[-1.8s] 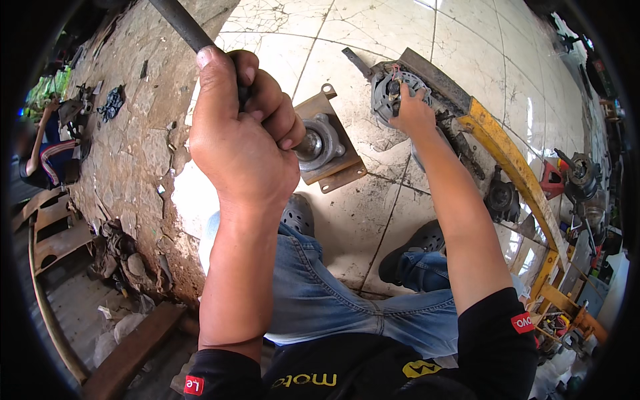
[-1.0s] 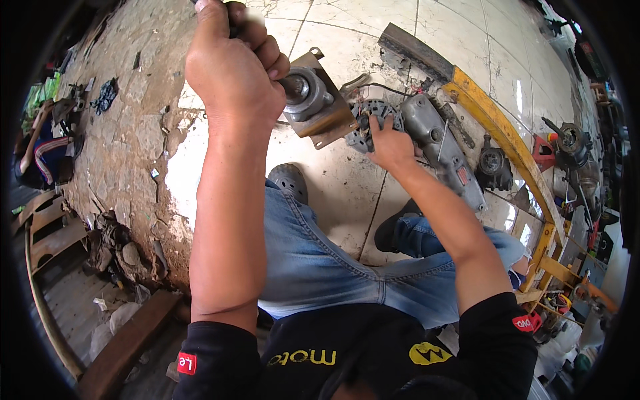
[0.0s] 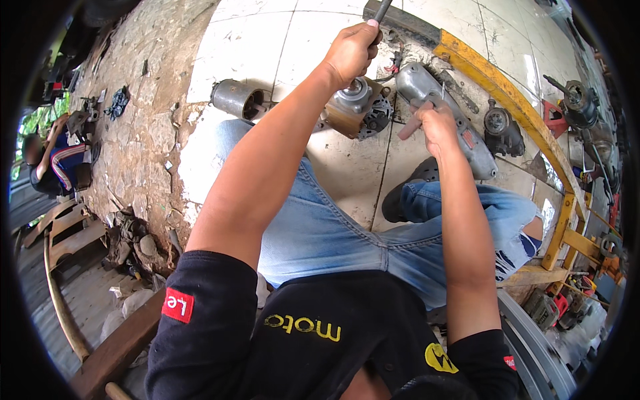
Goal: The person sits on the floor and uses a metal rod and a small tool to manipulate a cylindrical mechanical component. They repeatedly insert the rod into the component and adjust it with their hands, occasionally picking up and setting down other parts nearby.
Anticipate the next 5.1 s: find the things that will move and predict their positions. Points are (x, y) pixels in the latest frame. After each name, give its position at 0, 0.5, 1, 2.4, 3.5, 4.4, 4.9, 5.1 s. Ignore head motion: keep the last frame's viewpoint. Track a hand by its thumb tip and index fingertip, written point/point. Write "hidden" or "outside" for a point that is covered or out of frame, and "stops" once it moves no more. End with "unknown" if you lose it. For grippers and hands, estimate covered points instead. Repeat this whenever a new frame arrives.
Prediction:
reddish-brown sandpaper piece: (413, 124) (384, 104) (385, 105) (390, 89) (382, 91) (371, 86) (371, 77) (377, 84)
left hand: (374, 22)/(381, 44) (339, 16)/(351, 39) (322, 21)/(338, 47) (351, 20)/(365, 54) (331, 17)/(351, 49) (328, 19)/(344, 52) (331, 20)/(350, 52) (333, 21)/(350, 54)
right hand: (419, 114)/(423, 93) (392, 91)/(392, 82) (394, 84)/(397, 81) (387, 95)/(387, 85) (377, 93)/(379, 91) (375, 87)/(373, 85) (366, 80)/(366, 82) (374, 77)/(376, 76)

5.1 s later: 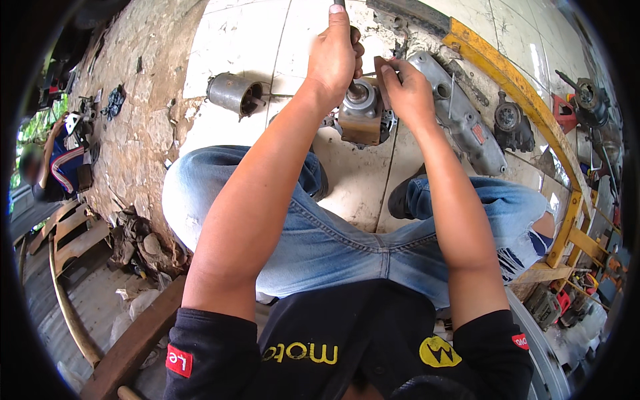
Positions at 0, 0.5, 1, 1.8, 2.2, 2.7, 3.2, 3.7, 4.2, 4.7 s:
reddish-brown sandpaper piece: (382, 76) (393, 85) (392, 93) (389, 94) (388, 93) (396, 79) (413, 84) (429, 98) (394, 87) (387, 85)
left hand: (332, 10)/(352, 45) (334, 5)/(353, 43) (337, 8)/(357, 40) (346, 4)/(370, 36) (347, 6)/(361, 27) (353, 5)/(374, 35) (353, 6)/(367, 29) (348, 6)/(370, 39) stops
right hand: (380, 70)/(382, 68) (388, 72)/(389, 73) (393, 78)/(398, 81) (388, 89)/(396, 93) (388, 90)/(396, 94) (392, 77)/(401, 85) (416, 70)/(421, 74) (434, 97)/(438, 90) (391, 94)/(391, 86) (400, 119)/(384, 79)

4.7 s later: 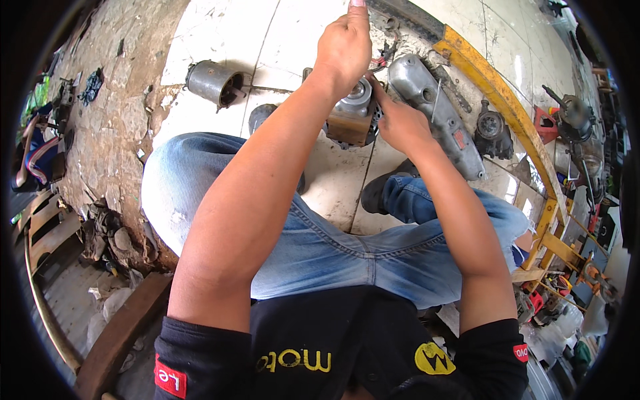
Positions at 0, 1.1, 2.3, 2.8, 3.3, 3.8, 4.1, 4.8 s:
reddish-brown sandpaper piece: (375, 85) (390, 88) (378, 94) (374, 93) (376, 93) (377, 84) (378, 89) (376, 107)
left hand: (354, 3)/(367, 38) (343, 2)/(358, 41) (344, 3)/(358, 40) (343, 5)/(355, 39) (342, 5)/(354, 41) (341, 6)/(360, 39) (338, 5)/(360, 38) (333, 9)/(357, 39)
right hand: (385, 120)/(373, 78) (388, 97)/(386, 72) (379, 109)/(383, 85) (385, 123)/(369, 72) (391, 128)/(375, 75) (391, 121)/(379, 69) (391, 130)/(384, 78) (389, 144)/(382, 99)

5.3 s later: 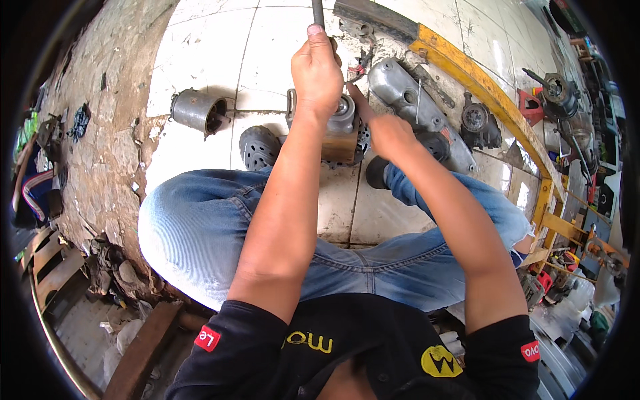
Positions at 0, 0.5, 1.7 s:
left hand: (312, 24)/(338, 54) (303, 25)/(329, 50) (289, 31)/(321, 54)
right hand: (382, 133)/(359, 87) (373, 130)/(363, 99) (364, 134)/(363, 133)

